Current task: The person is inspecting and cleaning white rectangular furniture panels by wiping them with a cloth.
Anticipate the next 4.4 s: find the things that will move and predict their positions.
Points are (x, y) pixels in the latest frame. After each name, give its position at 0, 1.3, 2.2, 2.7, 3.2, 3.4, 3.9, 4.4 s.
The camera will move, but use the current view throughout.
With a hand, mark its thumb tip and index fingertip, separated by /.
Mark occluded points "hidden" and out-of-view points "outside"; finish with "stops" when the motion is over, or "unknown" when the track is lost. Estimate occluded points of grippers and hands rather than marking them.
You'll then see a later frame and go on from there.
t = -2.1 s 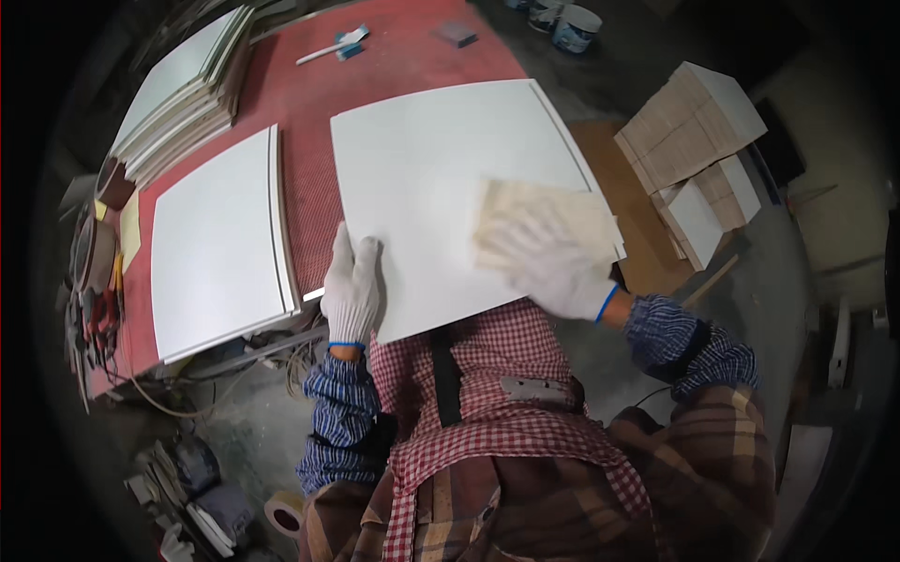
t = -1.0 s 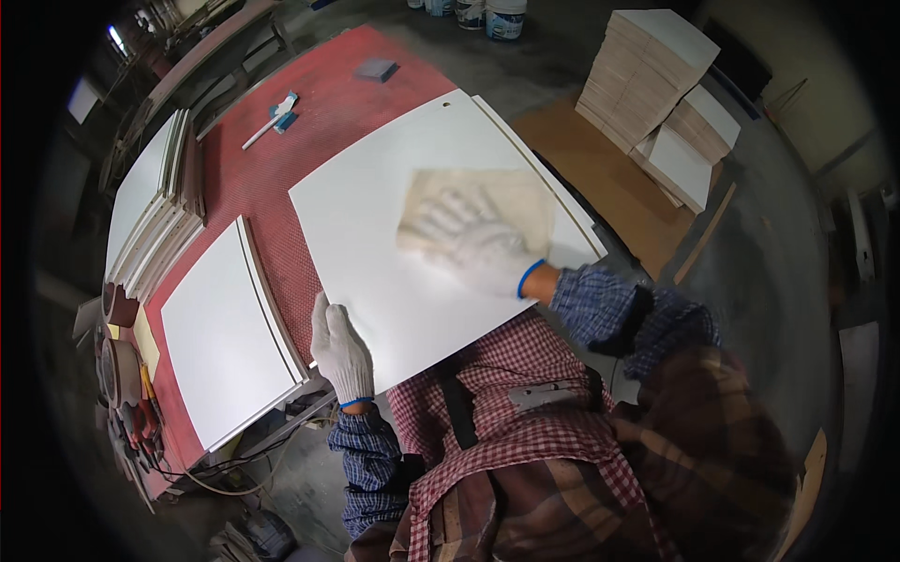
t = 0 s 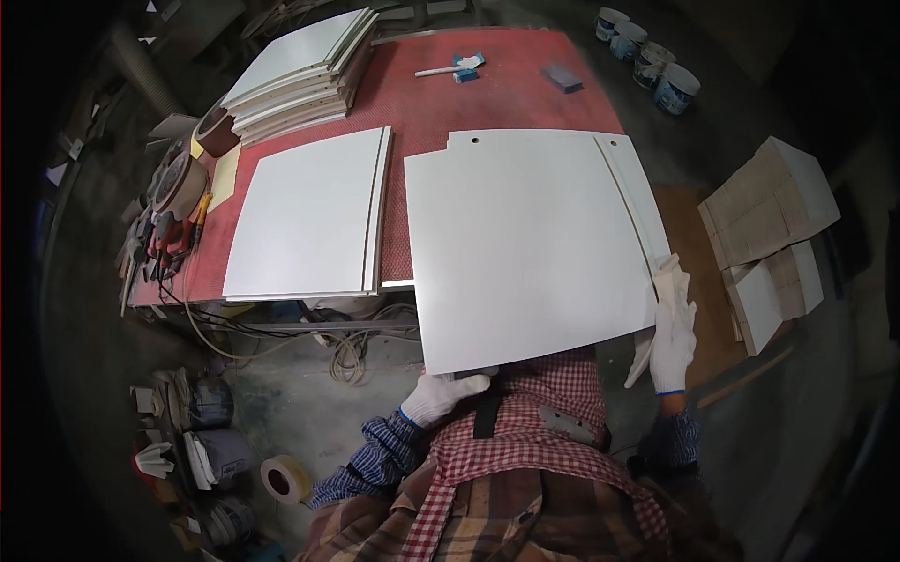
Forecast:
beige wiping cloth: (667, 298) (614, 341) (640, 337) (654, 334) (627, 213) (548, 252) (607, 147) (483, 186)
white grooved furniture panel: (532, 246) (499, 228) (299, 220) (312, 211) stops
left hand: (480, 375)/(480, 352) (453, 300)/(449, 289) (257, 286)/(263, 277) (270, 269)/(278, 267) (309, 258)/(320, 263) (436, 244)/(414, 223) (455, 263)/(438, 237) (455, 257)/(445, 231)
right hand: (665, 309)/(675, 295) (622, 343)/(616, 328) unknown

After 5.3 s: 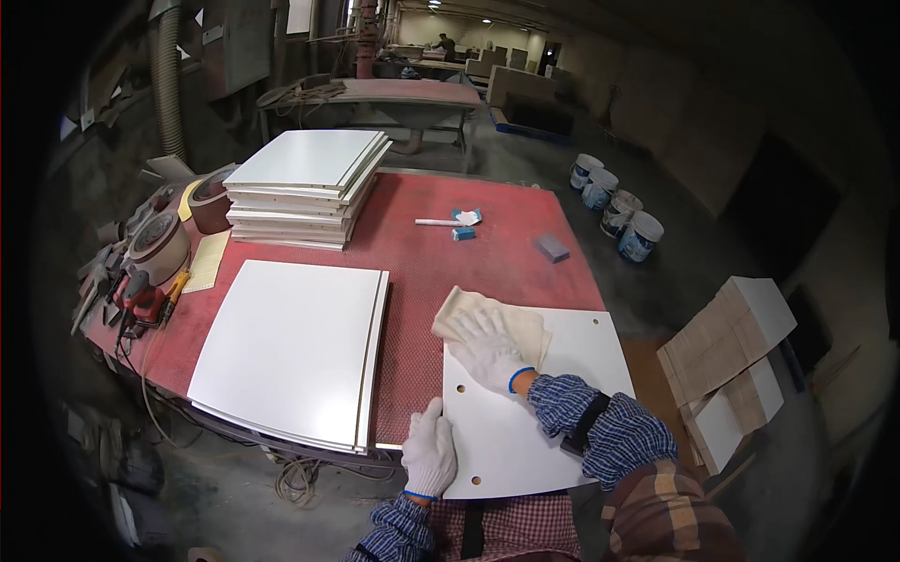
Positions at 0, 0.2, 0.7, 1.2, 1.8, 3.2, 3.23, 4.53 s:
beige wiping cloth: (492, 326) (467, 410) (605, 418) (601, 431) (624, 433) (685, 394) (685, 385) (652, 353)
white furniture panel with drilled holes: (537, 398) (541, 398) (533, 407) (548, 410) (533, 424) (585, 420) (587, 410) (538, 397)
left hand: (436, 423)/(431, 404) (400, 424)/(397, 408) (419, 452)/(433, 452) (416, 442)/(427, 443) (417, 484)/(410, 453) (440, 447)/(444, 421) (441, 428)/(441, 405) (414, 418)/(416, 419)
right hand: (456, 350)/(458, 319) (428, 452)/(421, 413) (574, 429)/(582, 400) (559, 454)/(561, 421) (598, 452)/(603, 423) (717, 397)/(694, 383) (719, 389)/(698, 375) (647, 355)/(643, 344)

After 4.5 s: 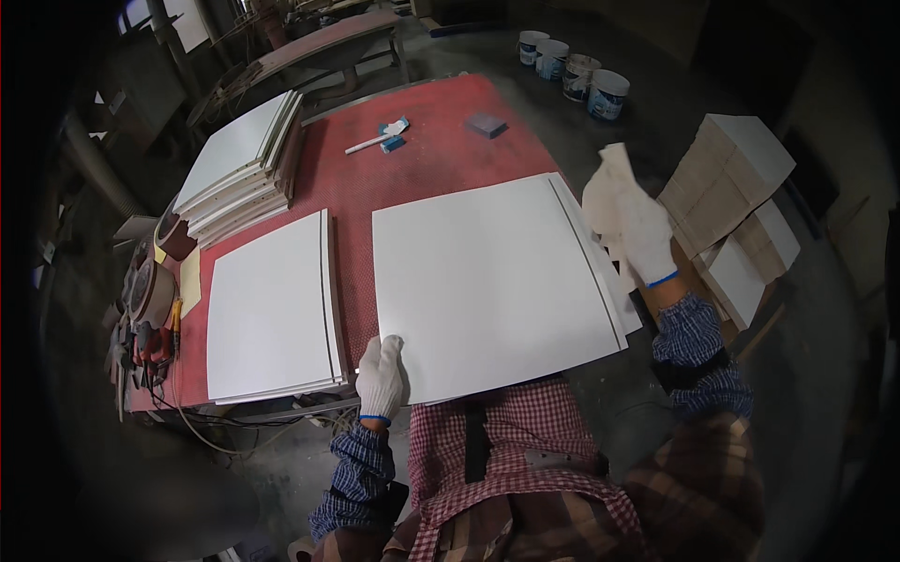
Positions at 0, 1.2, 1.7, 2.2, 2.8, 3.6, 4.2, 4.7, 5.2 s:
beige wiping cloth: (613, 211) (436, 342) (583, 296) (487, 350) (432, 246) (491, 338) (488, 336) (471, 371) (559, 329)
white furniture panel with drilled holes: (489, 288) (493, 288) (485, 298) (481, 294) (476, 308) (473, 298) (452, 320) (464, 313) (475, 301)
left hand: (388, 344)/(396, 343) (350, 334)/(405, 339) (399, 344)/(413, 341) (407, 349)/(420, 339) (391, 357)/(400, 353) (396, 343)/(415, 338) (408, 359)/(430, 363) (415, 347)/(422, 355) (368, 339)/(397, 342)
right hand: (606, 214)/(601, 203) (431, 396)/(403, 368) (584, 348)/(567, 319) (501, 414)/(462, 387) (419, 289)/(403, 267) (491, 389)/(465, 359) (506, 388)/(482, 359) (502, 426)/(469, 405) (566, 392)/(548, 359)

